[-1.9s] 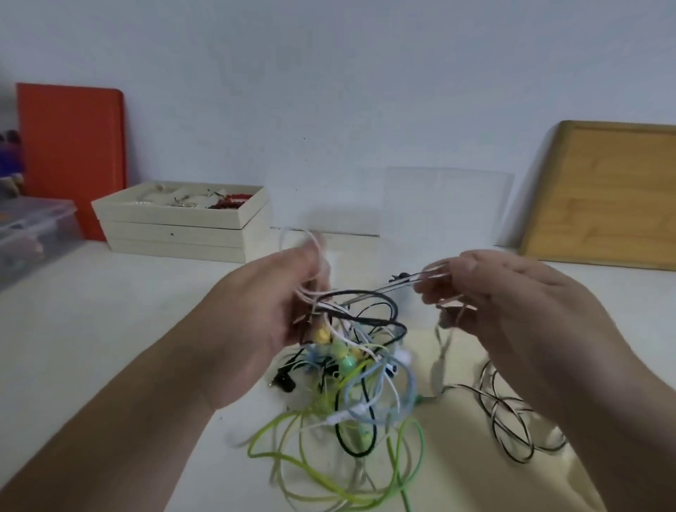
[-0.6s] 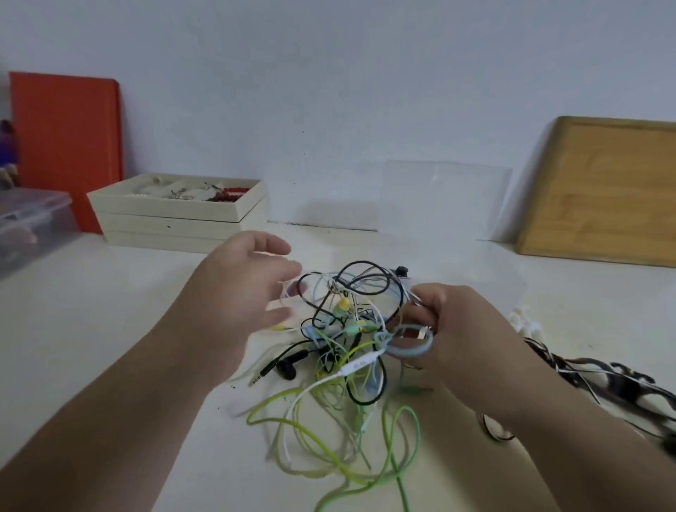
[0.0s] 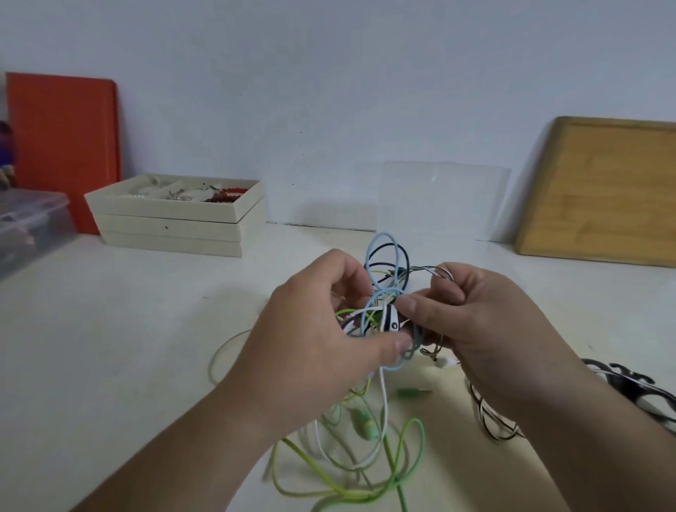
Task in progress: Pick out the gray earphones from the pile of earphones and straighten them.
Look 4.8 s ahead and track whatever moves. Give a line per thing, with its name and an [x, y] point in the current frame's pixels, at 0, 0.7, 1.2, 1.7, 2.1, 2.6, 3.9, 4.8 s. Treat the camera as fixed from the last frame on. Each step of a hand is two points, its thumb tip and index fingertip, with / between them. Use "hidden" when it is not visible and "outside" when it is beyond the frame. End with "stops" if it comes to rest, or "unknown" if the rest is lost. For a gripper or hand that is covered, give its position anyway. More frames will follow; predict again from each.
gray striped earphones: [435, 350] [443, 346] [431, 280] [429, 276] [436, 280] [436, 280] [457, 356] [478, 384]
tangled pile of colorful earphones: [368, 375] [360, 365] [362, 370] [360, 373] [366, 376] [369, 379] [368, 393] [359, 400]
left hand: [424, 344]/[374, 296] [356, 304]/[376, 295] [362, 299]/[387, 307] [364, 290]/[382, 306] [381, 316]/[394, 319] [384, 298]/[389, 322] [400, 309]/[416, 326] [396, 331]/[388, 352]
right hand: [385, 309]/[455, 312] [408, 315]/[459, 312] [376, 325]/[442, 315] [387, 324]/[403, 315] [393, 303]/[457, 315] [394, 337]/[464, 310] [393, 312]/[450, 303] [401, 337]/[442, 309]

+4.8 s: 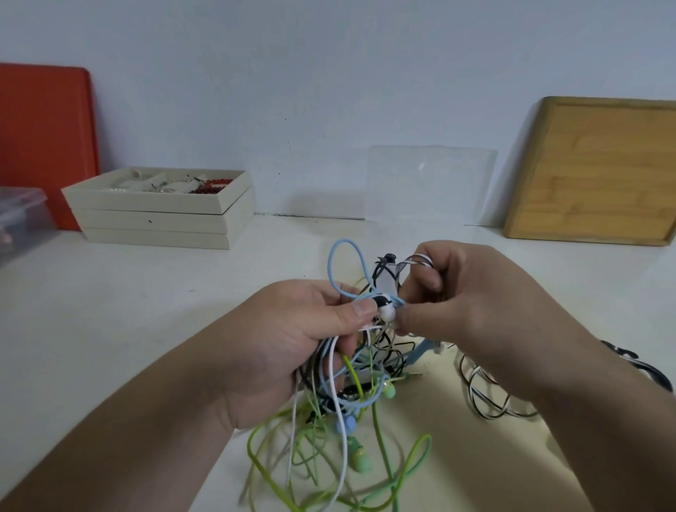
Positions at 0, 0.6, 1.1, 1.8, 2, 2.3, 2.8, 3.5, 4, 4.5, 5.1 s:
gray striped earphones: [465, 364] [436, 346] [441, 339] [472, 301] [440, 319] [443, 310] [460, 295] [444, 302] [469, 297] [455, 387] [486, 343]
tangled pile of colorful earphones: [346, 385] [338, 381] [336, 372] [310, 339] [311, 345] [324, 372] [306, 343] [334, 350] [323, 350] [329, 355] [327, 357]
left hand: [382, 315]/[375, 336] [378, 301]/[388, 328] [390, 312]/[386, 305] [268, 299]/[256, 239] [290, 284]/[299, 165] [350, 283]/[354, 272] [298, 219]/[271, 274] [350, 271]/[345, 288] [336, 269]/[297, 277] [362, 331]/[334, 286] [349, 294]/[357, 308]
right hand: [387, 321]/[428, 292] [385, 283]/[449, 284] [404, 266]/[457, 269] [500, 204]/[495, 220] [432, 267]/[424, 285] [459, 265]/[444, 272] [511, 217]/[511, 219] [484, 222]/[519, 249] [535, 179]/[549, 248] [489, 440]/[453, 418] [535, 315]/[550, 334]

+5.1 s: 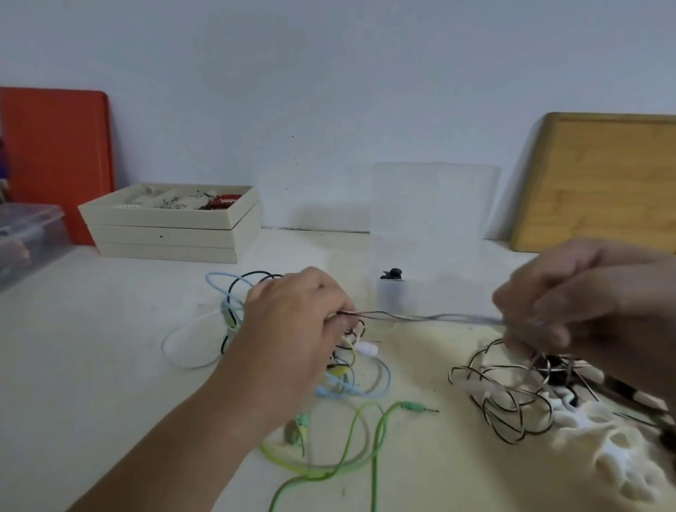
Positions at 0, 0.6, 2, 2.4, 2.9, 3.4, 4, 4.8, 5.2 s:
gray striped earphones: [491, 364] [441, 395] [470, 359] [467, 357] [475, 369] [478, 365] [480, 353] [481, 353] [495, 354]
tangled pile of colorful earphones: [333, 375] [342, 389] [355, 353] [358, 353] [352, 364] [350, 364] [338, 363] [348, 371] [330, 375]
left hand: [355, 311]/[362, 324] [367, 322]/[385, 277] [367, 313]/[371, 273] [369, 322]/[364, 300] [376, 294]/[360, 287] [343, 256]/[331, 296] [301, 290]/[291, 302] [355, 275]/[343, 265] [300, 250]/[278, 273]
right hand: [539, 337]/[555, 356] [369, 296]/[390, 347] [450, 229]/[431, 261] [464, 228]/[432, 260] [400, 300]/[458, 283] [411, 273]/[478, 297] [450, 238]/[492, 264] [431, 270]/[483, 293] [458, 258]/[498, 276]

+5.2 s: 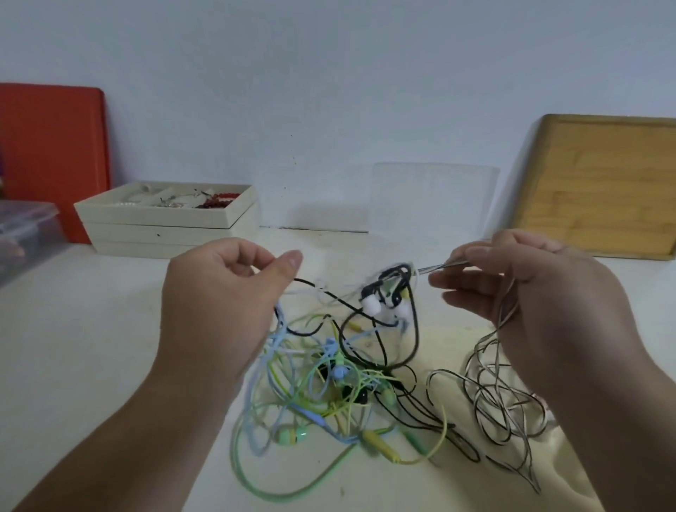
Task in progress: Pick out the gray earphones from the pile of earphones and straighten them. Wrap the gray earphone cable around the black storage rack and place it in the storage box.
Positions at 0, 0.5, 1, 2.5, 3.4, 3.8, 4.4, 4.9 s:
gray striped earphones: [494, 354] [471, 354] [483, 353] [541, 394] [609, 278] [652, 324] [570, 378] [496, 381]
tangled pile of colorful earphones: [330, 375] [349, 391] [337, 384] [295, 377] stops
black cable storage rack: [640, 384] [640, 384] [640, 384] [640, 384] [640, 384] [596, 343] [513, 266] [396, 298]
left hand: [300, 249]/[278, 272] [379, 315]/[398, 294] [338, 261]/[322, 269] [317, 288]/[287, 302] [646, 374]/[674, 359] [675, 421]/[635, 403] [531, 274]/[524, 256] [407, 287]/[404, 229]
right hand: [457, 258]/[498, 276] [418, 281]/[484, 296] [473, 238]/[481, 246] [520, 251]/[517, 282] [648, 253]/[632, 272] [636, 251]/[619, 268] [624, 247]/[605, 254] [456, 306]/[469, 345]

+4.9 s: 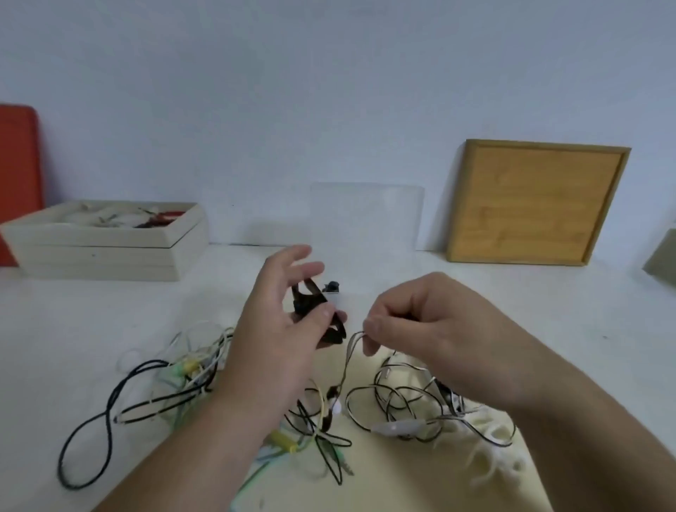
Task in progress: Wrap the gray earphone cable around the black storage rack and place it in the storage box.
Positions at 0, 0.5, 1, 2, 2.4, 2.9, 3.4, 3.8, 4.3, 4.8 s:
gray striped earphones: [391, 385] [378, 386] [404, 389] [407, 400] [409, 397] [409, 401] [401, 400] [409, 397] [401, 400] [395, 390]
black cable storage rack: [317, 312] [345, 330] [380, 337] [389, 341] [383, 331] [388, 337] [376, 335] [369, 339] [355, 324] [363, 325]
left hand: [329, 301]/[322, 248] [344, 314]/[340, 290] [361, 316]/[369, 294] [362, 336]/[379, 292] [353, 325]/[367, 284] [357, 329]/[372, 294] [371, 319]/[368, 304] [357, 312]/[363, 310] [333, 293]/[337, 297] [350, 302]/[342, 291]
right hand: [359, 319]/[370, 354] [380, 313]/[387, 349] [402, 275]/[398, 305] [418, 295]/[423, 322] [386, 325]/[441, 328] [395, 323]/[425, 304] [400, 362]/[427, 344] [407, 329]/[421, 334] [364, 358]/[391, 365] [362, 327]/[432, 339]

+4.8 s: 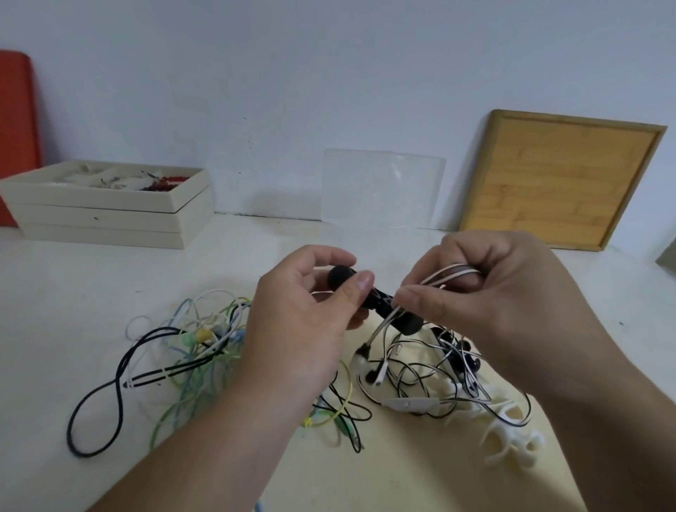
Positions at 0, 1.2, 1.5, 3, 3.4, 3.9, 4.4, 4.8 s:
gray striped earphones: [420, 364] [418, 389] [420, 380] [430, 383] [433, 376] [425, 381] [435, 361] [439, 360]
black cable storage rack: [376, 300] [415, 334] [419, 329] [384, 334] [377, 343] [370, 343] [376, 331] [371, 332]
left hand: [368, 273]/[361, 261] [379, 288]/[409, 290] [391, 310]/[406, 284] [365, 265]/[382, 292] [386, 282]/[376, 294] [369, 263]/[376, 288] [372, 301]/[380, 273] [377, 312]/[386, 268]
right hand: [385, 298]/[466, 312] [389, 282]/[428, 302] [411, 279]/[444, 298] [413, 290]/[451, 297] [393, 302]/[435, 315] [392, 307]/[417, 318] [429, 252]/[464, 273] [477, 234]/[493, 261]

